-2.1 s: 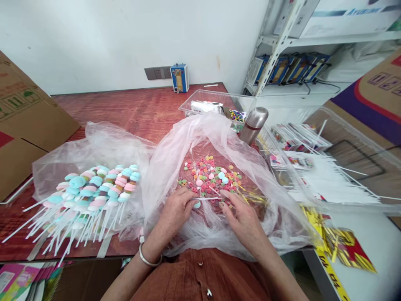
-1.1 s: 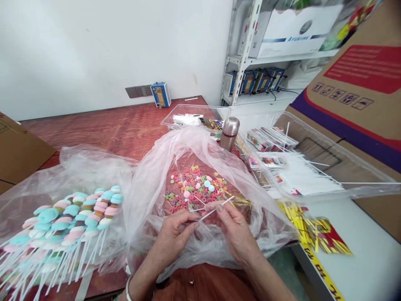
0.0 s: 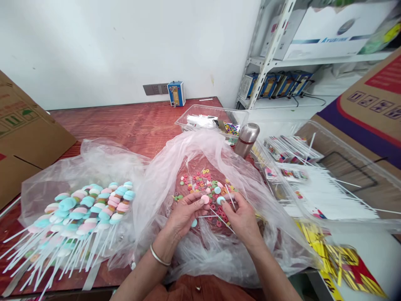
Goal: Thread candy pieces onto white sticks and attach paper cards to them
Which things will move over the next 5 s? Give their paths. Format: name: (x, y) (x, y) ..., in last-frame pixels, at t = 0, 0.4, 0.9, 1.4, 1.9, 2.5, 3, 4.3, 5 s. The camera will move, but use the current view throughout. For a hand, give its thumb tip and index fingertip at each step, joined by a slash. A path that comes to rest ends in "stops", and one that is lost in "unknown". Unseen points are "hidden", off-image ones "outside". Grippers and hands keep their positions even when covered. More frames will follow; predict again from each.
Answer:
white lollipop stick: (231, 198) (227, 204) (219, 202) (209, 211) (212, 212) (215, 215) (223, 214) (226, 212) (195, 215)
blue and white candy: (221, 200) (212, 203) (204, 198) (201, 197) (209, 205) (214, 209) (228, 221) (229, 220) (200, 224)
pink and white candy: (205, 199) (204, 197) (203, 194) (199, 194) (208, 202) (213, 206) (226, 219) (228, 217) (199, 220)
left hand: (207, 200)/(207, 196) (216, 207)/(218, 197) (210, 200)/(209, 193) (207, 200)/(203, 194) (209, 208)/(213, 200) (210, 214)/(214, 198) (179, 194)/(186, 194) unknown
right hand: (222, 200)/(221, 200) (216, 204)/(216, 205) (219, 209)/(212, 207) (212, 219)/(207, 228) (211, 212)/(207, 221) (217, 216)/(213, 223) (230, 230)/(230, 239) (228, 227)/(231, 236) (202, 231)/(202, 244)

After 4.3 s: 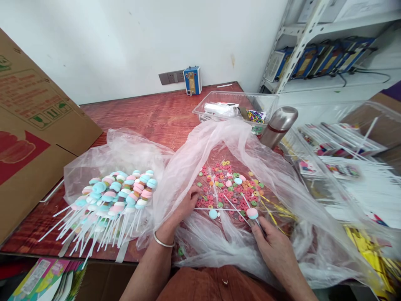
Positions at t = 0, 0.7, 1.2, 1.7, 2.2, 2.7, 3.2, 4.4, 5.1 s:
white lollipop stick: (249, 207) (216, 207) (220, 207) (218, 205) (251, 209) (246, 214) (248, 214) stops
blue and white candy: (253, 216) (222, 217) (222, 216) (220, 214) (254, 219) (250, 224) (252, 224) stops
pink and white candy: (252, 212) (220, 213) (222, 212) (219, 209) (253, 215) (249, 220) (250, 220) stops
right hand: (252, 222)/(254, 232) (225, 224)/(224, 237) (223, 218)/(218, 229) (222, 217)/(220, 228) (255, 228)/(254, 238) (252, 231)/(253, 244) (253, 231)/(256, 243) (255, 229)/(253, 242) (255, 229)/(253, 241)

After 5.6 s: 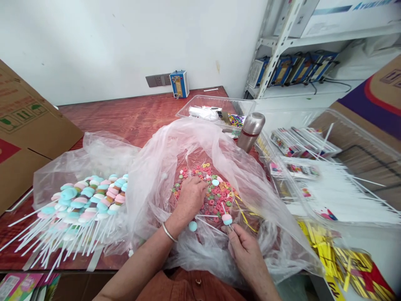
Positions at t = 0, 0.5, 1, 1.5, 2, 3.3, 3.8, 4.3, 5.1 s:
white lollipop stick: (224, 212) (219, 208) (217, 214) (221, 211) (221, 211) (226, 190) (210, 187) (212, 188) (201, 190)
blue and white candy: (227, 222) (223, 219) (221, 224) (225, 221) (225, 221) (230, 200) (213, 195) (217, 196) (205, 199)
pink and white candy: (226, 217) (222, 215) (219, 220) (224, 218) (223, 217) (228, 196) (212, 191) (215, 193) (203, 196)
left hand: (205, 188)/(207, 190) (214, 196)/(212, 192) (205, 198)/(207, 196) (202, 180)/(205, 180) (195, 173)/(199, 174) (172, 173)/(174, 172) unknown
right hand: (227, 228)/(226, 241) (224, 227)/(223, 240) (222, 229)/(223, 244) (224, 227)/(225, 241) (223, 225)/(226, 240) (231, 206)/(233, 218) (215, 198)/(219, 210) (218, 202)/(223, 213) (206, 202)/(210, 215)

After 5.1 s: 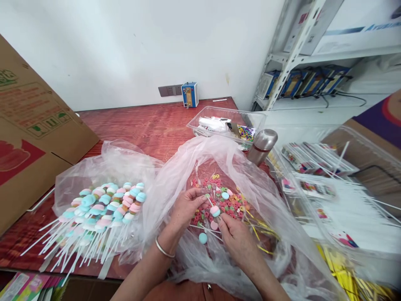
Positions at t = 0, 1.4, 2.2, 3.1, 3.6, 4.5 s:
white lollipop stick: (212, 204) (217, 213) (217, 212) (215, 207) (208, 212) (210, 213)
blue and white candy: (216, 213) (219, 223) (219, 222) (219, 216) (213, 222) (215, 224)
pink and white candy: (214, 210) (218, 219) (218, 218) (217, 213) (211, 218) (213, 219)
green candy ring: (207, 196) (216, 208) (216, 209) (216, 209) (210, 215) (212, 216)
left hand: (209, 196)/(207, 193) (213, 209)/(216, 208) (213, 211)/(217, 211) unknown
right hand: (217, 217)/(221, 231) (220, 227)/(218, 238) (219, 225)/(219, 238) (218, 220)/(219, 232) (213, 224)/(217, 238) (218, 226)/(218, 239)

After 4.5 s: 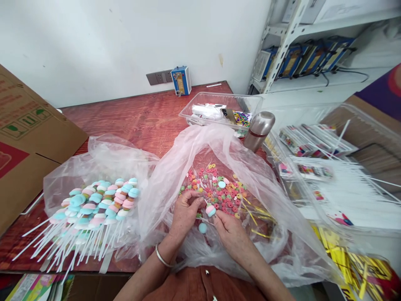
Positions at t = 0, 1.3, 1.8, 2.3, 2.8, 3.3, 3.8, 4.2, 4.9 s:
white lollipop stick: (207, 203) (221, 197) (220, 197) (230, 196) (225, 192) (231, 210) (233, 211) (235, 208) (236, 182)
blue and white candy: (212, 213) (225, 207) (224, 207) (233, 206) (229, 201) (228, 205) (229, 206) (233, 205) (241, 196)
pink and white candy: (210, 209) (224, 203) (223, 203) (232, 202) (228, 197) (227, 201) (227, 202) (232, 201) (240, 193)
green candy ring: (209, 206) (222, 200) (222, 199) (231, 199) (227, 194) (226, 198) (226, 199) (231, 195) (239, 189)
green candy ring: hidden hidden hidden hidden (222, 187) (224, 192) (225, 196) (231, 197) (238, 188)
left hand: (201, 196)/(201, 195) (217, 192)/(220, 188) (215, 194)/(220, 189) (215, 183)/(220, 184) (225, 187)/(224, 186) (221, 195)/(225, 192) (222, 199)/(227, 195) (226, 200)/(235, 196) (223, 179)/(220, 178)
right hand: (214, 215)/(215, 228) (226, 208)/(225, 222) (223, 210)/(222, 223) (233, 208)/(238, 223) (230, 205)/(231, 217) (231, 209)/(237, 223) (236, 216)/(238, 230) (235, 206)/(230, 214) (240, 199)/(233, 200)

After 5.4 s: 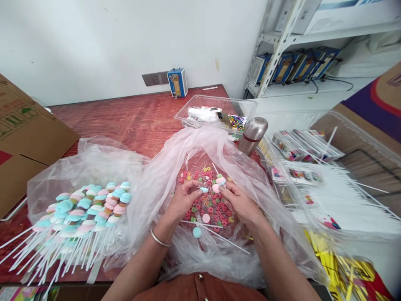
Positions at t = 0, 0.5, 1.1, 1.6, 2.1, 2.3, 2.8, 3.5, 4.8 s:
white lollipop stick: (217, 171) (222, 179) (211, 200) (211, 202) (211, 203) (210, 199) (221, 212) (213, 236) (236, 184)
blue and white candy: (222, 184) (225, 192) (218, 217) (218, 219) (218, 217) (215, 212) (219, 209) (211, 231) (233, 182)
pink and white candy: (221, 181) (224, 189) (216, 213) (216, 215) (216, 213) (214, 208) (218, 206) (210, 227) (231, 180)
blue and white candy: (204, 190) (212, 195) (204, 185) (203, 186) (206, 189) (207, 188) (214, 194) (207, 216) (223, 172)
pink and white candy: (216, 188) (215, 197) (205, 189) (204, 189) (207, 193) (207, 192) (215, 197) (207, 219) (226, 174)
green candy ring: (219, 177) (224, 185) (214, 209) (214, 210) (215, 209) (212, 204) (217, 202) (208, 223) (229, 178)
green candy ring: (219, 175) (223, 182) (214, 206) (213, 208) (213, 206) (212, 202) (216, 201) (208, 221) (228, 176)
left hand: (206, 191)/(204, 187) (215, 200)/(215, 190) (209, 193)/(205, 181) (206, 193)/(201, 180) (207, 197)/(210, 187) (205, 196)/(210, 188) (213, 201)/(219, 195) (206, 205)/(214, 213) (211, 204)/(214, 203)
right hand: (219, 186)/(215, 187) (218, 194)/(215, 197) (218, 219)/(214, 231) (218, 220)/(212, 231) (218, 217)/(214, 228) (215, 213)/(212, 225) (219, 210)/(217, 223) (218, 244)/(210, 241) (232, 185)/(236, 189)

